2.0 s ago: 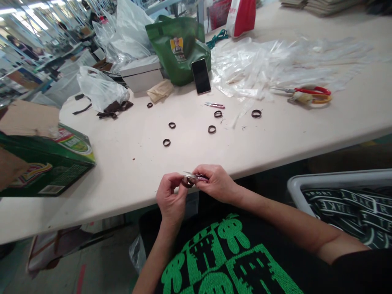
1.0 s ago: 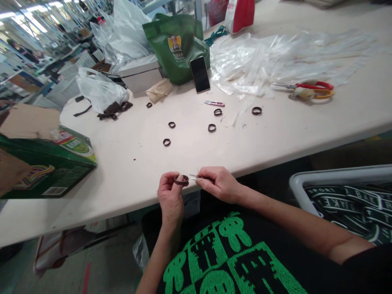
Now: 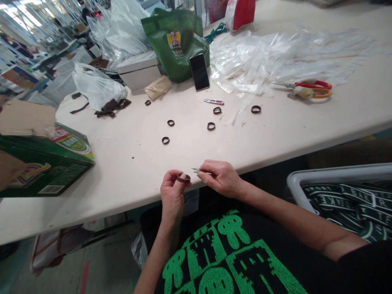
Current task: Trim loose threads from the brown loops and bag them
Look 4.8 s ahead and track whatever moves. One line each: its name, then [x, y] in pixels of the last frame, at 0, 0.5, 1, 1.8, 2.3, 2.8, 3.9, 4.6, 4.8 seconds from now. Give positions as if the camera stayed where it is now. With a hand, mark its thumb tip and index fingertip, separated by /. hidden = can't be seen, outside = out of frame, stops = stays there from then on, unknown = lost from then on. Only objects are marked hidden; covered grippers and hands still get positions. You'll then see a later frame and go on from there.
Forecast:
thread snips: [202, 171] [199, 172] [203, 160] [201, 173] [206, 171] [232, 125] [205, 155] [221, 139] [225, 128]
brown loop: [183, 179] [190, 174] [191, 172] [192, 171] [188, 171] [174, 148] [172, 143] stops
brown loop: [217, 110] [217, 110] [217, 110] [217, 110] [217, 110] [217, 110] [199, 167] [181, 164] [170, 154]
left hand: [186, 175]/[181, 176] [190, 177]/[186, 176] [193, 174]/[192, 174] [193, 175]/[189, 177] [191, 175]/[187, 177] [173, 150]/[167, 149] [189, 170]/[189, 163] [181, 161]/[178, 161] [170, 153]/[167, 152]
right hand: [199, 174]/[202, 179] [191, 178]/[194, 180] [196, 164]/[197, 174] [198, 176]/[203, 174] [203, 172]/[209, 173] [226, 129]/[230, 132] [201, 162]/[203, 168] [215, 145]/[215, 151] [219, 130]/[219, 134]

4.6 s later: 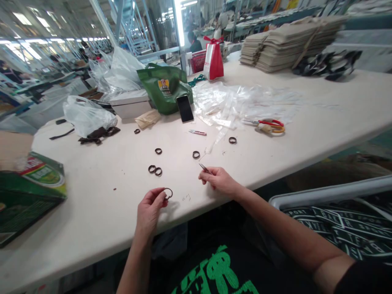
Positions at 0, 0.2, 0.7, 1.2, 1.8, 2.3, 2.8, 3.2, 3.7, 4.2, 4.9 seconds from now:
thread snips: [205, 168] [208, 156] [199, 153] [201, 152] [236, 134] [237, 135] [196, 172] [193, 177] [190, 196] stops
brown loop: [167, 194] [156, 183] [148, 185] [153, 198] [151, 175] [154, 158] stops
brown loop: [233, 140] [233, 140] [233, 140] [233, 140] [233, 140] [233, 141] [190, 183] [170, 191] [167, 192] [173, 194] [176, 195]
left hand: [166, 191]/[164, 190] [156, 182]/[152, 181] [152, 186]/[152, 181] [154, 191]/[153, 189] [147, 180]/[141, 173] [161, 187]/[157, 181] [187, 195]/[185, 189] [172, 196]/[170, 195] [171, 197]/[168, 199] [176, 200]/[173, 205] [178, 201]/[176, 205]
right hand: [200, 174]/[200, 179] [203, 159]/[203, 162] [197, 155]/[200, 155] [198, 154]/[201, 154] [232, 136]/[231, 137] [236, 138]/[236, 140] [191, 176]/[193, 178] [185, 182]/[189, 185] [185, 200]/[190, 201] [186, 200]/[193, 203] [187, 202]/[193, 206]

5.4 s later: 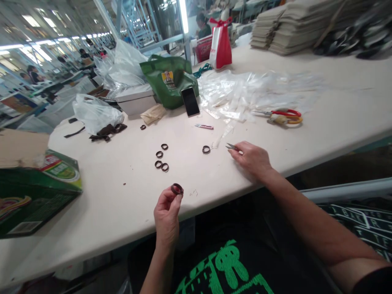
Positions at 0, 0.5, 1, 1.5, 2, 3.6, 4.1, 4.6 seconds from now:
thread snips: [235, 148] [258, 133] stops
brown loop: [206, 149] [206, 149] [177, 160] [176, 160] [176, 160] hidden hidden hidden
brown loop: [177, 189] [166, 172] [158, 160] [158, 159] [158, 159] hidden hidden hidden
small brown loop: [143, 127] [143, 127] [143, 127] [148, 136] [154, 148] hidden hidden hidden
right hand: [230, 149]/[235, 154] [228, 137]/[226, 131] [176, 155]/[170, 153] [137, 136]/[137, 130] [155, 151]/[155, 151] [160, 162]/[160, 157] stops

